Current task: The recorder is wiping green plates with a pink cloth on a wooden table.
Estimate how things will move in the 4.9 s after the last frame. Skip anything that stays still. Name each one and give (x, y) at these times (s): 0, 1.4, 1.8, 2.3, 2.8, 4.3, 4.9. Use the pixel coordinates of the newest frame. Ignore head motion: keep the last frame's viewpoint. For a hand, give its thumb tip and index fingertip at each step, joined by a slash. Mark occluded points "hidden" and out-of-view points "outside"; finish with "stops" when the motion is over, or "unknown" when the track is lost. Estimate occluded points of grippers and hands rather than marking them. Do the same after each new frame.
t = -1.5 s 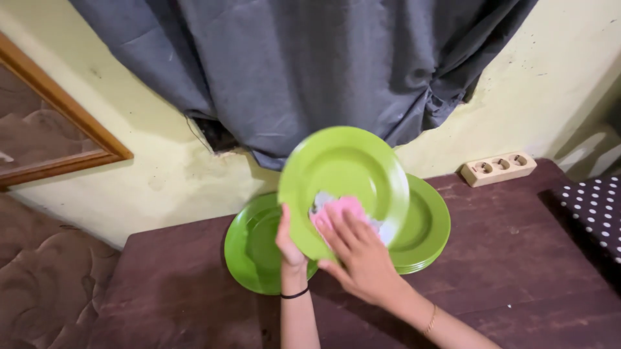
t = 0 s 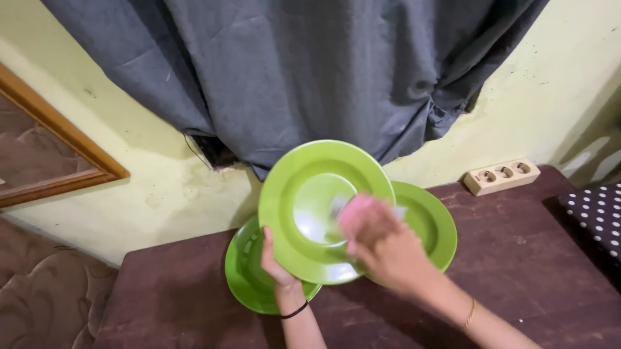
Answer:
green plate: (327, 211) (322, 202) (341, 193) (314, 198) (312, 193) (348, 196) (344, 202)
pink cloth: (361, 214) (339, 241) (339, 239) (369, 204) (356, 217) (322, 213) (398, 149)
left hand: (265, 229)/(285, 204) (266, 232)/(282, 208) (280, 230)/(294, 212) (255, 233)/(271, 205) (267, 235)/(278, 207) (278, 234)/(293, 210) (273, 232)/(292, 203)
right hand: (345, 253)/(336, 213) (324, 306)/(313, 245) (322, 315)/(312, 247) (356, 263)/(342, 215) (341, 282)/(334, 226) (317, 283)/(296, 231) (375, 200)/(372, 150)

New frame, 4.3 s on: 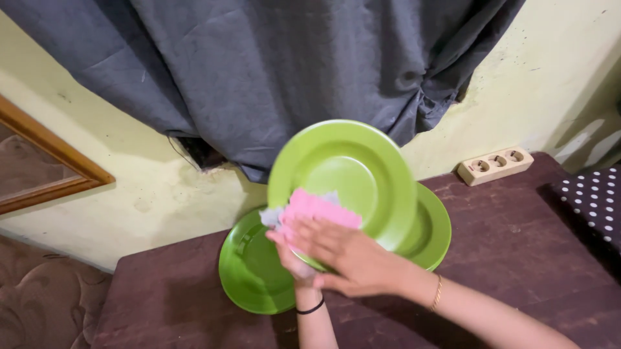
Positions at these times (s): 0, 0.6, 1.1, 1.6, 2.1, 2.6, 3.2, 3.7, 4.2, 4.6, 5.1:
green plate: (342, 194) (338, 201) (324, 194) (365, 219) (354, 205) (360, 212) (352, 205) (329, 198) (322, 213) (333, 217) (330, 222)
pink cloth: (314, 213) (389, 145) (333, 235) (363, 151) (382, 175) (351, 189) (371, 175) (388, 151) (414, 184) (407, 186) (382, 197)
left hand: (273, 236)/(287, 211) (267, 234)/(285, 204) (268, 227)/(284, 204) (294, 226)/(314, 208) (281, 224)/(306, 201) (288, 223)/(308, 204) (278, 223)/(304, 200) (255, 229)/(276, 199) (251, 231)/(276, 207) (272, 230)/(288, 211) (273, 237)/(289, 218)
right hand: (311, 285)/(289, 233) (368, 198)/(362, 148) (332, 299)/(311, 248) (352, 203)/(345, 157) (349, 224)/(351, 181) (333, 238)/(329, 196) (347, 220)/(342, 183) (372, 199)/(381, 157) (418, 182)/(423, 160) (430, 163)/(402, 175) (384, 177)/(376, 185)

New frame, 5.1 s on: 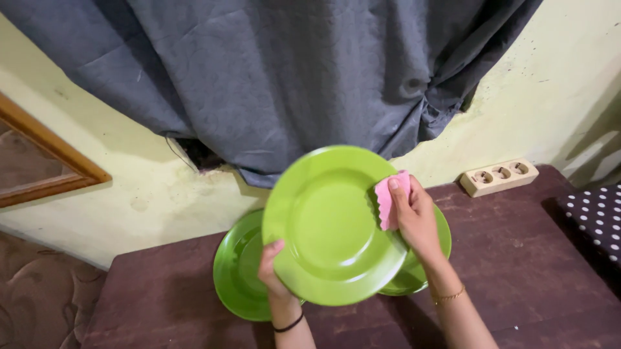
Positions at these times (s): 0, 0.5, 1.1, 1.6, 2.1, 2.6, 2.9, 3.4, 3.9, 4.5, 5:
green plate: (337, 225) (329, 201) (311, 183) (329, 207) (341, 228) (331, 218) (315, 190) (325, 200) (340, 225) (305, 183) (339, 223)
pink cloth: (391, 201) (390, 207) (363, 231) (392, 205) (395, 203) (389, 200) (364, 225) (386, 205) (395, 202) (353, 228) (396, 203)
left hand: (278, 239)/(294, 219) (280, 242)/(290, 222) (287, 245)/(287, 227) (273, 219)/(284, 220) (287, 221)/(292, 223) (278, 217)/(286, 219) (272, 219)/(281, 213) (274, 220)/(278, 213) (285, 219)/(290, 220) (267, 220)/(267, 212) (277, 219)/(288, 215)
right hand: (394, 181)/(384, 188) (393, 185)/(381, 192) (377, 212)/(361, 210) (391, 184)/(382, 195) (394, 184)/(384, 194) (398, 181)/(381, 193) (380, 210)/(364, 211) (390, 184)/(377, 195) (394, 182)/(384, 190) (367, 210)/(350, 218) (395, 181)/(386, 192)

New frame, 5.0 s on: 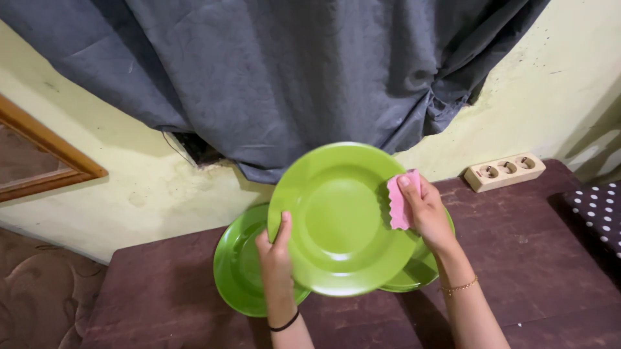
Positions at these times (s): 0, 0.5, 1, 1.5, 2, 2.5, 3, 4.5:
green plate: (343, 219) (332, 197) (327, 199) (330, 181) (345, 207) (322, 184) (332, 196) (331, 197)
pink cloth: (402, 200) (393, 201) (388, 209) (395, 200) (406, 201) (366, 224) (393, 200) (394, 199)
left hand: (280, 214)/(291, 211) (275, 215)/(288, 213) (267, 213)/(280, 209) (269, 216)/(258, 200) (286, 212)/(294, 206) (274, 213)/(279, 204) (274, 210)/(286, 206) (270, 210)/(288, 215)
right hand: (402, 177)/(392, 188) (392, 181)/(384, 189) (403, 193)/(382, 202) (399, 180)/(383, 189) (402, 180)/(394, 185) (382, 211)/(366, 210) (400, 181)/(382, 192) (405, 183)/(385, 195)

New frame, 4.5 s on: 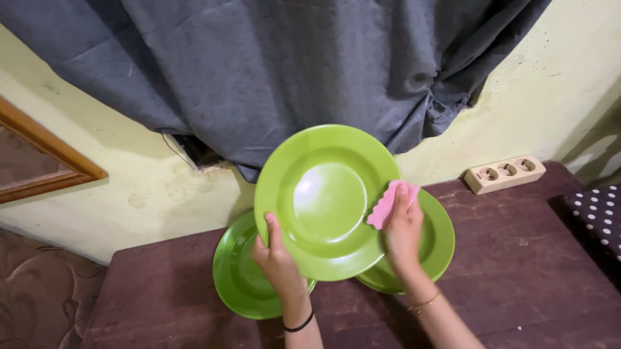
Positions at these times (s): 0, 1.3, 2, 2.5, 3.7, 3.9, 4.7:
green plate: (329, 202) (336, 212) (330, 198) (342, 214) (348, 218) (345, 216) (302, 187)
pink cloth: (391, 204) (398, 200) (394, 204) (400, 205) (407, 204) (405, 205) (352, 237)
left hand: (268, 215)/(285, 219) (278, 217)/(292, 219) (269, 221)/(268, 202) (280, 215)/(296, 222) (288, 217)/(294, 214) (292, 216)/(304, 222) (256, 227)/(266, 217)
right hand: (401, 188)/(382, 199) (409, 180)/(388, 195) (399, 184)/(384, 196) (396, 185)/(388, 190) (408, 182)/(398, 191) (400, 185)/(393, 193) (366, 219)/(349, 232)

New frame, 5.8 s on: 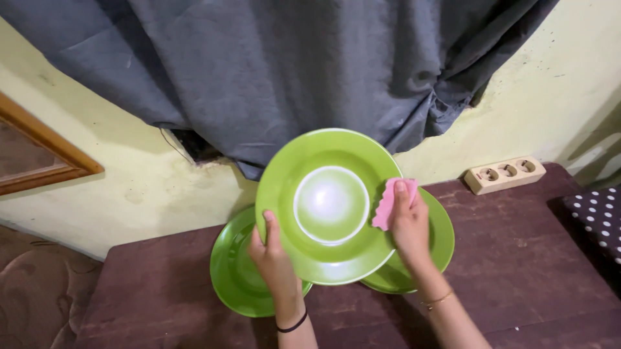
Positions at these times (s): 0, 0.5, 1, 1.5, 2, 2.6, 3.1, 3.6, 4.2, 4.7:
green plate: (330, 206) (321, 183) (342, 215) (331, 212) (332, 173) (331, 196) (354, 197) (341, 206) (346, 199) (336, 203)
pink cloth: (391, 203) (383, 211) (402, 205) (392, 203) (389, 204) (388, 214) (417, 198) (404, 198) (409, 203) (396, 204)
left hand: (268, 213)/(282, 208) (260, 218)/(255, 204) (285, 210)/(297, 209) (269, 212)/(283, 209) (269, 216)/(275, 198) (266, 213)/(277, 200) (271, 207)/(282, 187) (275, 212)/(296, 214) (270, 213)/(287, 194) (266, 212)/(284, 213)
right hand: (400, 183)/(383, 197) (385, 191)/(371, 206) (398, 188)/(389, 194) (401, 183)/(386, 194) (394, 184)/(378, 193) (404, 200)/(386, 203) (421, 176)/(407, 188) (408, 178)/(395, 191) (413, 181)/(400, 191) (406, 185)/(390, 192)

